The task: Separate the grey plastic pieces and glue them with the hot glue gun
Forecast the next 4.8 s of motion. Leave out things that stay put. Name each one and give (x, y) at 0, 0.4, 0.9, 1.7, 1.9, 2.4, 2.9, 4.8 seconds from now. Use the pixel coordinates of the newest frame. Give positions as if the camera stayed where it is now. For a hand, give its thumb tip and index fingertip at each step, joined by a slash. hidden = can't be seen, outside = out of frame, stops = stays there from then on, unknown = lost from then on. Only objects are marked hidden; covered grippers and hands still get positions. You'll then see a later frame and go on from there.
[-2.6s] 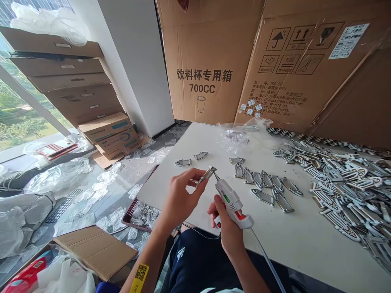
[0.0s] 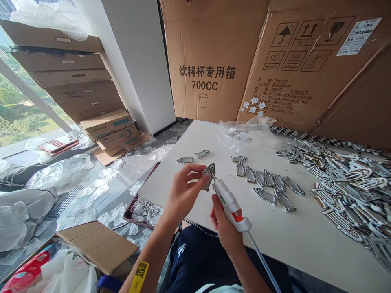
white hot glue gun: (229, 203) (229, 201) (244, 201) (260, 214) (259, 214) (247, 204) (237, 191) hidden
grey pointed plastic piece: (208, 176) (206, 172) (196, 179) (207, 183) stops
grey pointed plastic piece: (241, 170) (241, 170) (241, 170) (241, 170) (234, 174) (218, 187) (199, 174) (206, 172)
left hand: (213, 175)/(208, 171) (208, 174)/(206, 172) (198, 180)/(197, 176) (236, 186)/(248, 178) (235, 182)/(237, 182) (221, 188)/(221, 185) (203, 168)/(199, 168) (208, 175)/(209, 166)
right hand: (213, 195)/(215, 214) (214, 193)/(211, 212) (227, 193)/(220, 197) (243, 199)/(232, 207) (241, 199)/(230, 207) (231, 196)/(223, 204) (224, 191)/(217, 187) unknown

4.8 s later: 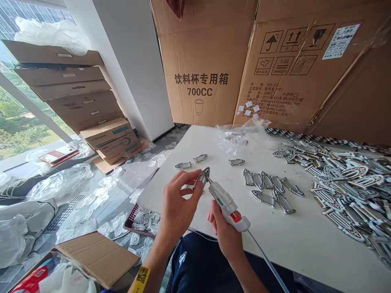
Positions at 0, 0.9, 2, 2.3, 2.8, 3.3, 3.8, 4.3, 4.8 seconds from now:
white hot glue gun: hidden (229, 208) (226, 208) (227, 208) (226, 208) (222, 205) (235, 205) (247, 207) (236, 202)
grey pointed plastic piece: (202, 177) (190, 169) (199, 179) (199, 179) (199, 179) (193, 176) (205, 168) (205, 163) (205, 163)
grey pointed plastic piece: (236, 162) (236, 162) (236, 162) (236, 162) (236, 162) (236, 162) (236, 162) (239, 164) (209, 169)
left hand: (204, 181)/(204, 171) (194, 170)/(193, 170) (205, 180)/(200, 179) (206, 181)/(202, 180) (206, 181)/(201, 179) (199, 176)/(195, 173) (203, 169)/(205, 162) (239, 165)/(240, 167) (215, 172)/(212, 176)

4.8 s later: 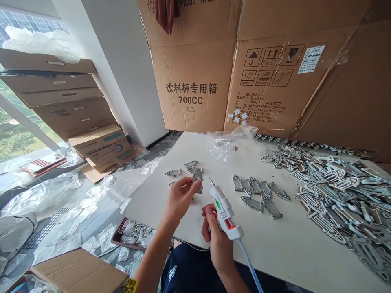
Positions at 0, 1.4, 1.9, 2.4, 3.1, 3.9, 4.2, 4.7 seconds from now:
white hot glue gun: (224, 211) (214, 215) (213, 213) (216, 218) (213, 217) (214, 218) (214, 219) (210, 213)
grey pointed plastic piece: (197, 177) (189, 187) (184, 184) (173, 185) (184, 187) (187, 188) (186, 188) (178, 185)
left hand: (203, 180)/(201, 185) (193, 193)/(193, 193) (184, 186)/(187, 184) (182, 182)/(178, 174) (190, 186)/(190, 180) (192, 188)/(190, 181) (191, 188)/(190, 182) (181, 184)/(185, 177)
right hand: (209, 207)/(202, 215) (201, 210)/(200, 227) (198, 210)/(195, 210) (199, 218)/(195, 217) (198, 215)/(198, 224) (200, 213)/(200, 232) (200, 212)/(199, 232) (197, 212)/(196, 218)

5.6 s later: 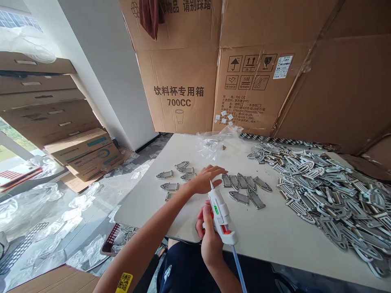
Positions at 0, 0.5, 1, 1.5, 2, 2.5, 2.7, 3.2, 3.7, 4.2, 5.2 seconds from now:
white hot glue gun: (220, 215) (219, 215) (213, 208) (211, 210) (211, 212) (211, 213) (212, 213) (212, 213) (210, 211) (209, 216) (207, 215)
grey pointed plastic piece: (226, 180) (215, 192) (192, 180) (188, 184) (189, 186) (189, 186) (189, 186) (189, 184) (183, 179) (171, 180) (184, 186)
left hand: (221, 181)/(228, 175) (211, 191)/(213, 191) (193, 183)/(191, 185) (191, 187)/(191, 187) (192, 188)/(192, 188) (192, 189)/(191, 190) (192, 189)/(192, 190) (190, 190)/(190, 188) (180, 184)/(181, 182) (176, 179)/(170, 178) (187, 188)/(186, 180)
right hand: (208, 207)/(205, 205) (207, 207)/(202, 209) (199, 204)/(195, 214) (196, 205)/(197, 220) (197, 207)/(197, 222) (197, 207)/(196, 222) (197, 207)/(198, 222) (198, 206)/(195, 224) (194, 207)/(187, 209) (194, 211)/(188, 216) (192, 211)/(195, 226)

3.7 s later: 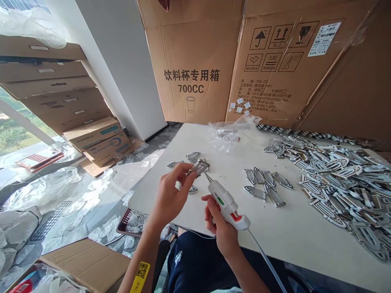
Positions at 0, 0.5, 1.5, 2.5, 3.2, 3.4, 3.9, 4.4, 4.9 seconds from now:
white hot glue gun: (226, 204) (226, 209) (221, 207) (220, 203) (239, 209) (245, 215) (254, 221) (252, 219) (249, 225)
grey pointed plastic piece: (199, 168) (186, 169) (200, 176) (195, 172) (209, 179) stops
grey pointed plastic piece: (250, 177) (250, 177) (250, 177) (250, 177) (250, 177) (250, 177) (250, 170) (228, 179) (221, 179)
grey pointed plastic piece: (275, 197) (275, 197) (275, 197) (275, 197) (275, 197) (275, 197) (279, 196) (267, 193) (259, 199)
left hand: (195, 173)/(196, 171) (191, 168)/(183, 167) (203, 179)/(201, 170) (198, 173)/(199, 167) (210, 176)/(212, 173) (232, 178)/(233, 171) (287, 211)/(290, 187) (263, 225)/(266, 199) (252, 219)/(257, 207)
right hand: (210, 199)/(201, 200) (210, 203)/(202, 206) (206, 202)/(208, 217) (207, 198)/(201, 199) (225, 202)/(214, 205) (230, 205)/(218, 210) (239, 209)/(223, 210) (238, 209)/(223, 214) (231, 213)/(219, 215)

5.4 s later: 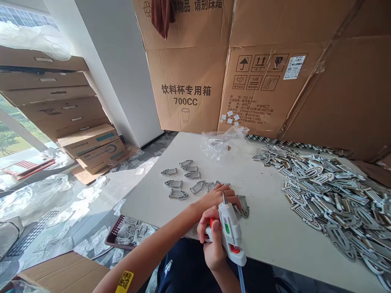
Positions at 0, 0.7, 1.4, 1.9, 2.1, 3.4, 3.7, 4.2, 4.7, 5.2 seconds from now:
white hot glue gun: (230, 231) (226, 223) (208, 204) (211, 205) (211, 206) (209, 204) (211, 206) stops
grey pointed plastic piece: (210, 187) (207, 187) (189, 178) (191, 181) (191, 181) (178, 171) (174, 171) (176, 175) (188, 181) (189, 182)
left hand: (238, 215)/(240, 210) (218, 189)/(209, 185) (193, 181)/(194, 177) (195, 184)/(197, 179) (196, 184)/(197, 179) (180, 176)/(180, 172) (180, 175)/(180, 169) (179, 174)/(177, 171) (191, 183)/(189, 175) (190, 184)/(189, 177)
right hand: (214, 220)/(204, 220) (211, 213)/(203, 214) (196, 204)/(193, 211) (198, 202)/(196, 214) (199, 202)/(197, 216) (196, 203)/(194, 202) (198, 205)/(195, 203) (194, 209)/(193, 213) (194, 207)/(193, 213) (196, 206)/(196, 213)

